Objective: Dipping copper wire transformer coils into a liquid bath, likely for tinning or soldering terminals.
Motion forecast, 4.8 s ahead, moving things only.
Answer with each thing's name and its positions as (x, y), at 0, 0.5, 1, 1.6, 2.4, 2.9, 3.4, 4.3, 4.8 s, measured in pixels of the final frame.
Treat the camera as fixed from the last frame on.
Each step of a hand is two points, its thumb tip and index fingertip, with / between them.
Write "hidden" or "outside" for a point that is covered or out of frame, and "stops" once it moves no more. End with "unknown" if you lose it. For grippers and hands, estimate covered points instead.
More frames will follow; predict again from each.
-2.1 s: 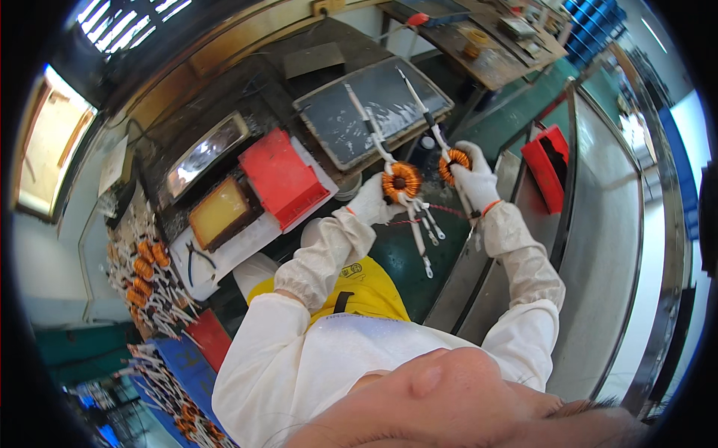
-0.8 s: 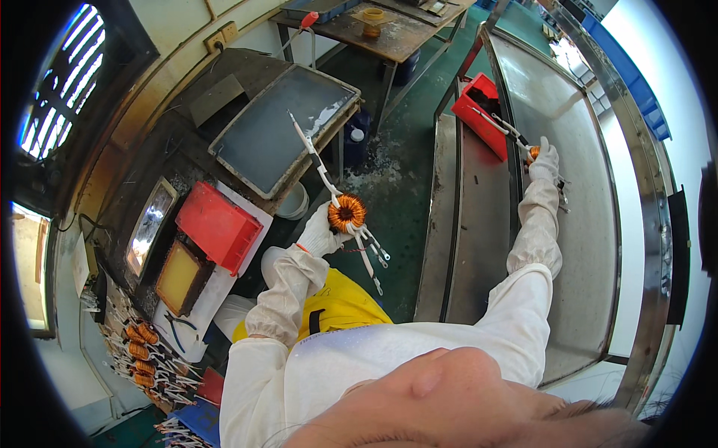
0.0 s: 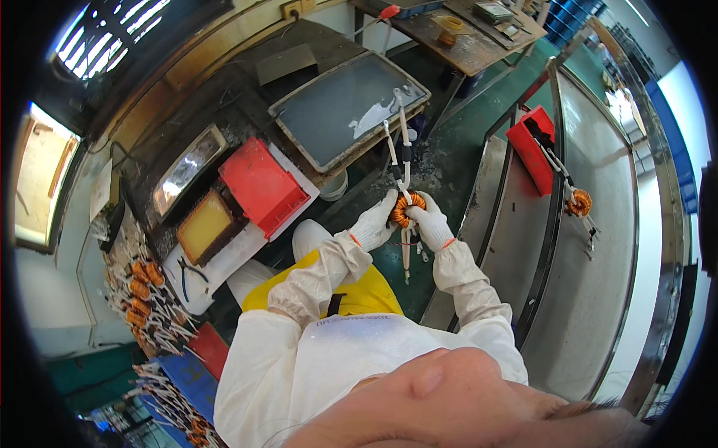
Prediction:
copper toroidal coil with white leads: (408, 208) (553, 200) (573, 237) (574, 212) hidden hidden hidden hidden hidden
copper toroidal coil with white leads: (139, 289) (139, 289) (139, 289) (139, 289) (139, 289) (139, 289) (139, 289) (143, 291) (148, 303)
left hand: (387, 189)/(399, 193) (355, 198)/(374, 208) (343, 202)/(361, 211) (351, 202)/(369, 210) (301, 222)/(322, 220) (211, 268)/(227, 260) (155, 297)/(152, 295) (150, 289)/(143, 293) (154, 302)/(150, 293)
right hand: (409, 207)/(413, 194) (555, 202)/(564, 188) (572, 236)/(583, 226) (565, 206)/(586, 210) (538, 242)/(553, 238) (421, 229)/(427, 225) unknown

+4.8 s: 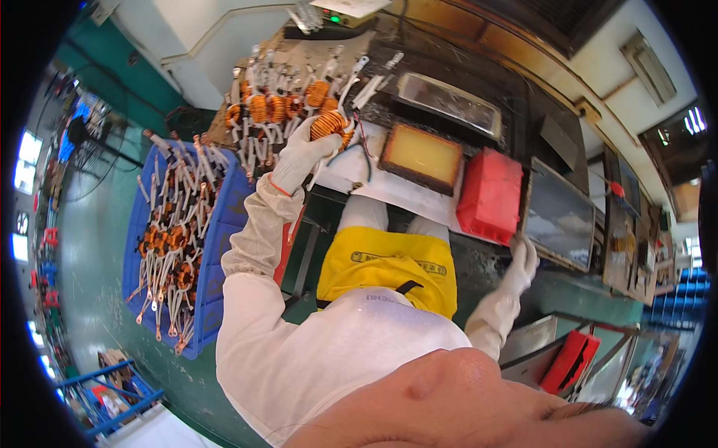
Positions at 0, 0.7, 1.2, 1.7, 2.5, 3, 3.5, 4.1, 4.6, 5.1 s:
copper toroidal coil with white leads: (330, 129) (509, 199) (505, 197) (500, 194) (501, 193) (504, 194) stops
copper toroidal coil with white leads: (259, 109) (259, 109) (259, 109) (259, 109) (259, 109) (259, 109) (259, 109) (256, 105) (252, 101) (326, 105)
left hand: (336, 136)/(333, 122) (503, 212)/(503, 189) (492, 222)/(502, 195) (469, 197)/(483, 173) (410, 170)/(428, 161) (411, 175)/(421, 165) (356, 147)/(355, 127) (269, 107)/(249, 112) (263, 97)/(250, 108) (322, 101)/(326, 90)
right hand: (523, 243)/(522, 235) (515, 256)/(527, 247) (508, 186)/(510, 182) (502, 180)/(506, 183) (503, 181)/(505, 183) (506, 182)/(508, 183) (506, 182)/(509, 183) (510, 186)/(511, 186) (510, 186)/(511, 186) (507, 184)/(517, 170)

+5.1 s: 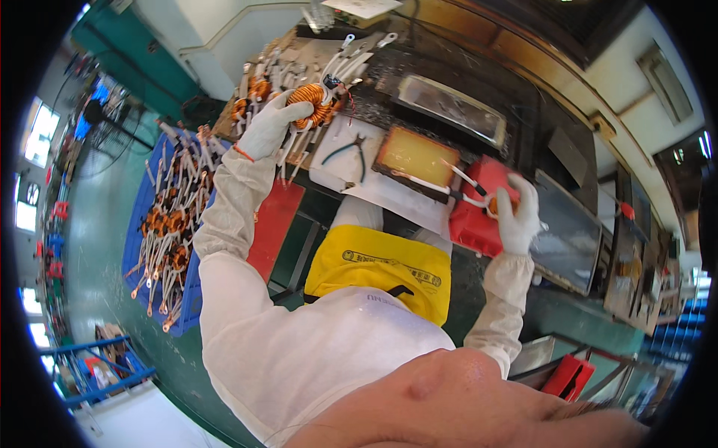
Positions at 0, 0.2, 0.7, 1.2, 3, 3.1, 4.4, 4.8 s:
copper toroidal coil with white leads: (498, 206) (513, 208) (507, 206) (503, 207) (500, 203) stops
copper toroidal coil with white leads: (311, 105) (400, 120) (521, 176) (521, 191) (508, 182) stops
left hand: (308, 102)/(316, 90) (389, 127)/(397, 110) (513, 186)/(508, 165) (512, 207)/(509, 175) (473, 164)/(473, 154) (462, 163)/(463, 152) (457, 197)/(459, 162) (436, 143)/(460, 157)
right hand: (499, 192)/(512, 178) (457, 185)/(482, 153) (518, 212)/(537, 194) (497, 219)/(520, 203) (496, 212)/(513, 170) stops

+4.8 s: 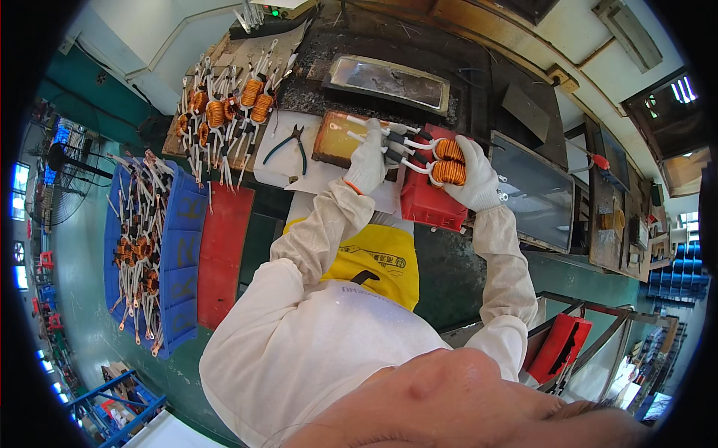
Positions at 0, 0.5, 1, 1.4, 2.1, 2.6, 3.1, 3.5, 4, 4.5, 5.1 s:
left hand: (372, 122)/(401, 132) (411, 195)/(411, 182) (427, 158)/(428, 148) (431, 154)/(431, 145) (429, 153)/(428, 146) (430, 154)/(429, 148) (430, 154)/(428, 148) (435, 151)/(431, 147) (435, 158)/(440, 145) (413, 164)/(426, 142) (423, 176)/(440, 153)
right hand: (449, 181)/(461, 137) (452, 180)/(463, 136) (450, 182)/(464, 136) (449, 180)/(462, 133) (446, 175)/(451, 127) (445, 172)/(446, 124) (445, 171)/(445, 124) (452, 176)/(459, 129) (449, 184)/(468, 142) (447, 185)/(455, 143) (449, 175)/(454, 137)

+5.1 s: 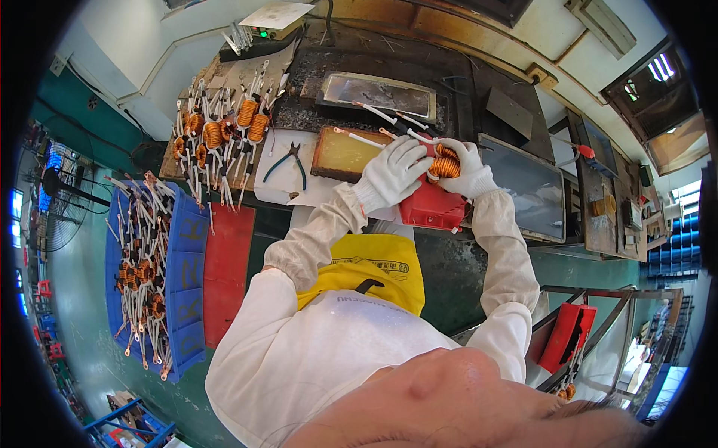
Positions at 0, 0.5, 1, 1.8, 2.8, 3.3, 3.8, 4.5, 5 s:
copper toroidal coil with white leads: (444, 167) (447, 165) (443, 170) (448, 165) (438, 134) stops
copper toroidal coil with white leads: (447, 151) (447, 147) (444, 150) (454, 149) (440, 116) (438, 115) stops
left hand: (418, 182)/(432, 158) (432, 143)/(435, 134) (428, 154)/(434, 144) (407, 183)/(415, 178) (427, 121)/(445, 119) stops
right hand: (442, 179)/(443, 142) (444, 180)/(450, 132) (443, 181)/(447, 134) (444, 172)/(457, 136) (429, 125)/(450, 98) (430, 125)/(447, 96) (428, 122)/(445, 96) stops

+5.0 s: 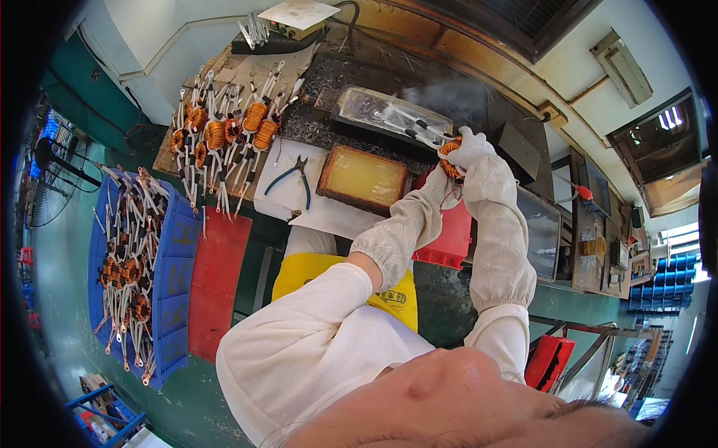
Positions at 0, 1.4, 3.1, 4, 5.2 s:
copper toroidal coil with white leads: (452, 166) (455, 167) (455, 171) (461, 187) (452, 177)
copper toroidal coil with white leads: (451, 148) (453, 148) (456, 153) (479, 174) (526, 298)
right hand: (442, 155)/(464, 133) (444, 156)/(464, 130) (445, 160)/(469, 138) (466, 179)/(497, 162) (528, 301)/(529, 290)

